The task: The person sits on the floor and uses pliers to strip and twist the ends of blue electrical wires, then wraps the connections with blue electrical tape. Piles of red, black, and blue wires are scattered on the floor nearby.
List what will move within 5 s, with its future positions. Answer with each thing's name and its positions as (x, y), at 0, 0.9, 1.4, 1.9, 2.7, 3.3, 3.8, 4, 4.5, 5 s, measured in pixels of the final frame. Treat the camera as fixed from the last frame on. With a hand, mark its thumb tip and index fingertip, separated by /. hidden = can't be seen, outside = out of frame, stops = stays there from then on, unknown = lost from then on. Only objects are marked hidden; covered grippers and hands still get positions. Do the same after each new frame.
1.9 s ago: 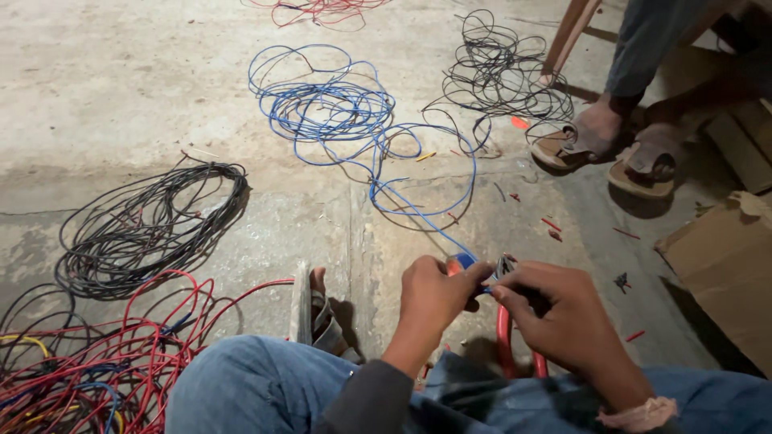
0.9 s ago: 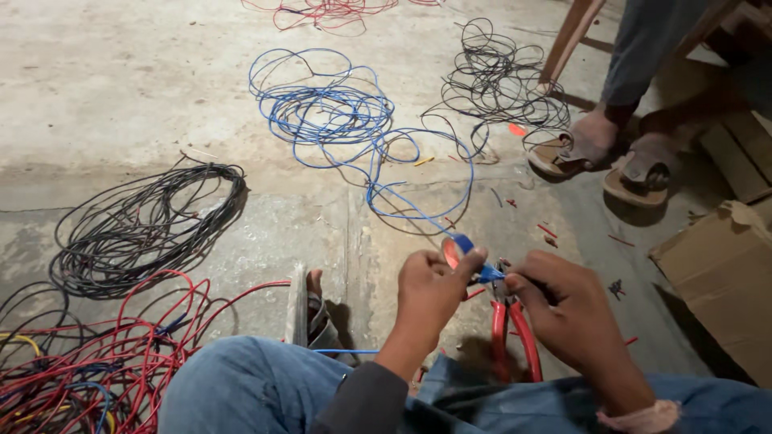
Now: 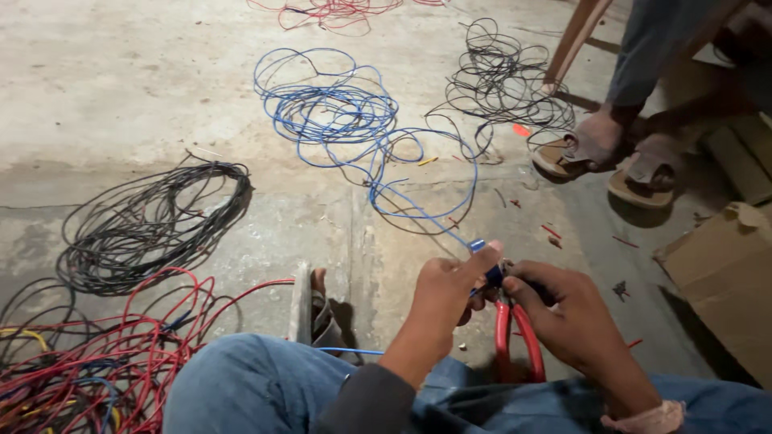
roll of blue electrical tape: (485, 259) (479, 259) (492, 279) (462, 263) (493, 253) (492, 300) (473, 266) (494, 291) (483, 255) (499, 283)
left hand: (494, 252)/(484, 287) (491, 248)/(480, 288) (484, 265)/(490, 266) (477, 254)/(474, 289) (482, 246)/(495, 271) (480, 267)/(484, 274) (475, 246)/(469, 278) (485, 261)/(479, 281) (485, 247)/(481, 253) (485, 263)/(483, 286)
right hand: (509, 284)/(505, 282) (508, 298)/(508, 299) (518, 286)/(509, 273) (501, 293)/(499, 288) (517, 275)/(511, 274) (511, 275)/(508, 281) (508, 282)/(507, 277) (513, 284)/(511, 280) (517, 280)/(516, 274) (528, 281)/(517, 273)

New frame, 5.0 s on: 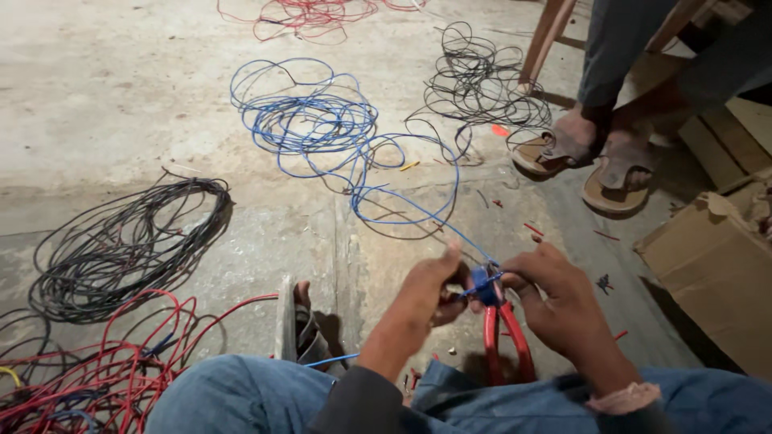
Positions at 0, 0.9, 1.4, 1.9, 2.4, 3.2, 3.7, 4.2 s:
roll of blue electrical tape: (485, 285) (485, 267) (505, 270) (497, 280) (495, 288) (505, 281) (529, 275) (507, 277)
long blue wire: (490, 280) (478, 254) (471, 257) (479, 261) (479, 267) (487, 260) (494, 268) (485, 267)
left hand: (470, 265)/(470, 288) (463, 266)/(464, 252) (450, 259)/(455, 253) (473, 264)/(474, 259) (456, 275)/(467, 268) (478, 263)/(479, 262) (480, 309)/(478, 287) (484, 262)/(467, 261)
right hand: (513, 280)/(502, 273) (482, 292)/(491, 275) (520, 276)/(512, 272) (490, 289)/(506, 277) (502, 281)/(507, 296) (503, 280)/(533, 271) (542, 287)/(521, 275) (510, 282)/(542, 264)

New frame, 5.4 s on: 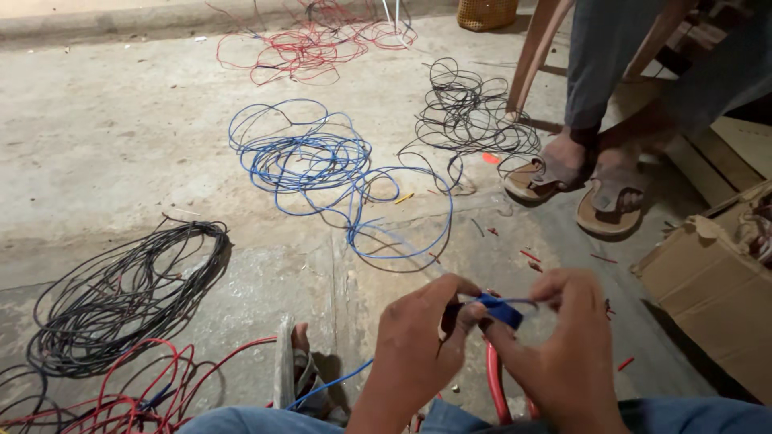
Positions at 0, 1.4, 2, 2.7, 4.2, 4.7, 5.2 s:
roll of blue electrical tape: (497, 315) (495, 315) (510, 312) (508, 325) (497, 332) (513, 374) (500, 354)
long blue wire: (480, 299) (482, 297) (483, 296) (475, 296) (481, 311) (483, 336) (472, 326)
left hand: (468, 309)/(463, 306) (469, 308)/(469, 295) (480, 298)/(469, 300) (487, 300)/(480, 293) (470, 322)/(470, 322) (463, 349)/(474, 350) (447, 338)/(452, 330)
right hand: (490, 317)/(530, 306) (488, 329)/(498, 317) (517, 305)/(509, 311) (523, 299)/(517, 318) (493, 325)/(487, 305) (496, 338)/(493, 351) (480, 332)/(475, 327)

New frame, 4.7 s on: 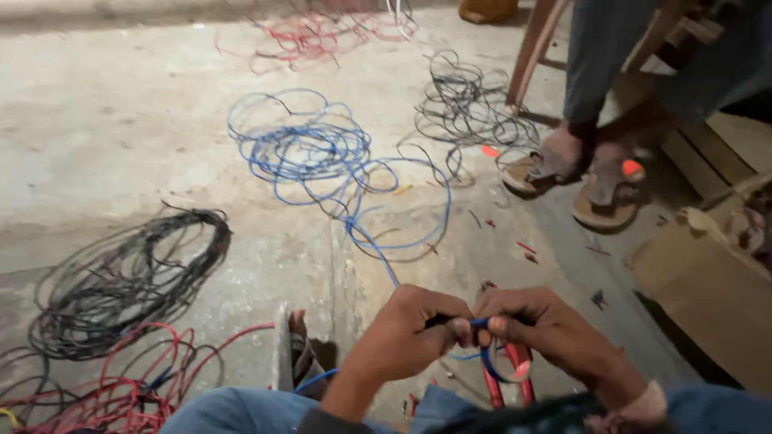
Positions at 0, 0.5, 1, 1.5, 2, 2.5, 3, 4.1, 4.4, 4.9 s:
roll of blue electrical tape: (507, 360) (495, 342) (473, 336) (468, 279) (488, 281) (480, 305) (483, 310) (467, 320) (476, 284) (488, 317)
long blue wire: (478, 323) (468, 313) (460, 304) (448, 276) (462, 278) (471, 285) (454, 295) (453, 299) (464, 308) (463, 303)
left hand: (459, 336)/(469, 336) (442, 325)/(448, 317) (440, 315)/(450, 305) (432, 281)/(430, 287) (462, 281)/(431, 292) (457, 296)/(456, 284) (431, 304)/(434, 297) (428, 309)/(439, 297) (444, 328)/(449, 319) (456, 304)/(460, 310)
right hand: (491, 326)/(488, 338) (476, 320)/(470, 315) (476, 318)/(478, 305) (488, 288)/(515, 275) (477, 293)/(483, 282) (462, 327)/(475, 318) (483, 322)/(480, 324) (483, 303)/(471, 318) (497, 302)/(476, 294) (498, 296)/(483, 300)

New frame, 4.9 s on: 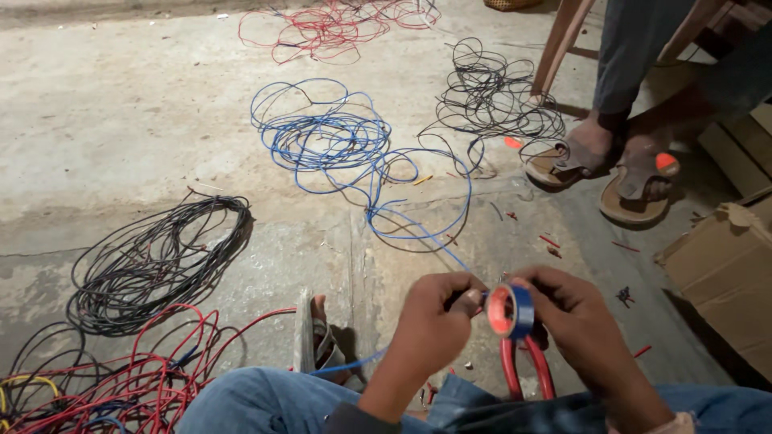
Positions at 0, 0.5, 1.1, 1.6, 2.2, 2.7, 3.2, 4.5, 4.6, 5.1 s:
roll of blue electrical tape: (510, 311) (494, 284) (486, 273) (474, 286) (499, 288) (470, 269) (508, 321) (517, 326) (505, 315) (478, 290)
long blue wire: (485, 295) (486, 306) (494, 295) (487, 306) (483, 309) (500, 297) (513, 292) (511, 300) (513, 297) (515, 294)
left hand: (479, 296)/(482, 303) (522, 312)/(504, 281) (505, 291)/(494, 284) (479, 265)/(471, 301) (494, 286)/(500, 283) (494, 266)/(477, 288) (497, 279)/(491, 269) (502, 287)/(479, 272) (503, 283)/(491, 283) (505, 288)/(501, 309)
right hand: (522, 290)/(506, 293) (520, 304)/(506, 293) (509, 299)/(506, 307) (511, 313)/(512, 319) (527, 304)/(517, 281) (516, 306)/(517, 292) (526, 301)/(525, 289) (530, 295)/(524, 288) (530, 292)/(531, 288) (530, 293)/(520, 284)

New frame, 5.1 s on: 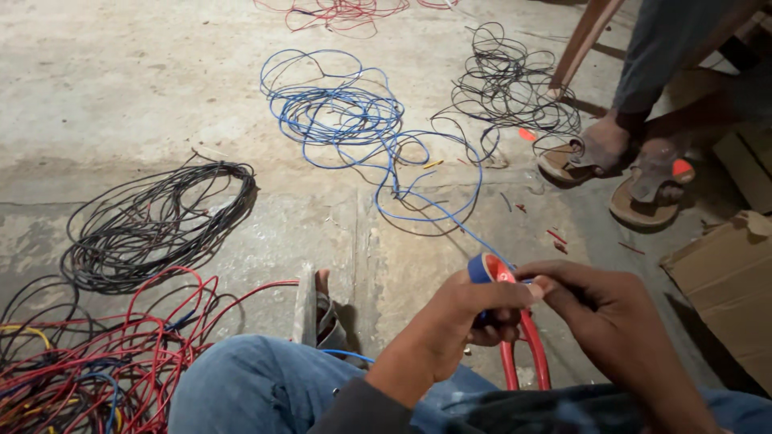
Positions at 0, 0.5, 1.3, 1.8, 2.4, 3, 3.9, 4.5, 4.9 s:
roll of blue electrical tape: (490, 277) (466, 262) (519, 268) (535, 289) (478, 268) (549, 327) (496, 285) (521, 311) (482, 254)
long blue wire: (526, 285) (502, 294) (504, 293) (506, 302) (516, 294) (541, 301) (515, 303) (535, 292) (515, 279)
left hand: (519, 276)/(512, 298) (508, 261)/(491, 307) (506, 262)/(505, 309) (563, 326)/(527, 293) (511, 264)/(481, 292) (535, 302)/(534, 321) (507, 282)/(500, 304) (515, 266)/(528, 286) (505, 254)/(495, 284)
right hand: (541, 285)/(531, 275) (522, 301)/(523, 289) (546, 282)/(539, 274) (552, 307)/(531, 288) (534, 303)/(532, 289) (558, 303)/(548, 290) (532, 308)/(534, 302) (550, 290)/(548, 292) (535, 290)/(542, 300)

